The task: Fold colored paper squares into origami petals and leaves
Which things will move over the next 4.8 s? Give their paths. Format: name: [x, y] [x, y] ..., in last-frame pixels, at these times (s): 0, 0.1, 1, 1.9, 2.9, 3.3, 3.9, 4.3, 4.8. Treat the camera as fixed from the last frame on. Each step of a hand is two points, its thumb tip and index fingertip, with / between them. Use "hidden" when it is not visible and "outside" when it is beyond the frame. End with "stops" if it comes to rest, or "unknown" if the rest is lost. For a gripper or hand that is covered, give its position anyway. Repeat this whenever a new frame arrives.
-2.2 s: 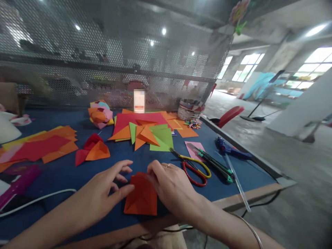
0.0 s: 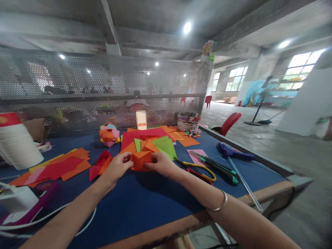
orange origami petal: [141, 160] [142, 159] [142, 159] [143, 161] [143, 164] [142, 164] [144, 165] [143, 169] [142, 164]
right hand: [140, 163]/[140, 162] [141, 162]/[142, 161] [143, 156]/[143, 156] unknown

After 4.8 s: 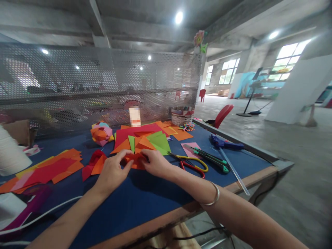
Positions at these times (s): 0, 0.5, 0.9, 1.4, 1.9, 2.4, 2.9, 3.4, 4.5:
left hand: [135, 159]/[131, 155] [133, 153]/[133, 154] [136, 159]/[136, 159] stops
right hand: [133, 161]/[135, 157] [131, 159]/[133, 158] [134, 155]/[136, 153] [135, 155]/[137, 152] [135, 154]/[137, 152] [135, 155]/[137, 152] [135, 154]/[137, 152] [136, 155]/[138, 153] [134, 158]/[136, 156]

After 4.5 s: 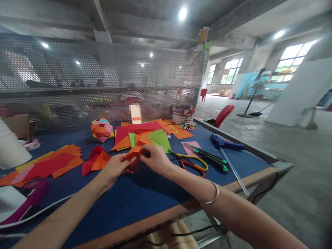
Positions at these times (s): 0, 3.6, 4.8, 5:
left hand: [138, 156]/[138, 158] [132, 151]/[133, 151] unknown
right hand: [134, 155]/[137, 153] [132, 161]/[133, 157] [133, 163]/[135, 160] [132, 163]/[134, 160]

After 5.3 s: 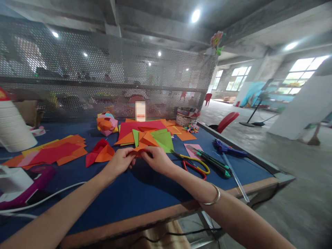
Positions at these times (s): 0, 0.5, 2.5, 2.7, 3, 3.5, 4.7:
orange origami petal: [137, 152] [137, 150] [141, 145] [141, 143] [131, 148] hidden [101, 150]
left hand: [139, 152]/[138, 151] [138, 150]/[137, 150] [131, 146]/[129, 145] [136, 149]/[134, 147] [147, 165]/[145, 158] unknown
right hand: [136, 156]/[138, 154] [138, 154]/[140, 151] [144, 150]/[146, 146] [145, 148]/[147, 145] [137, 153]/[139, 149] unknown

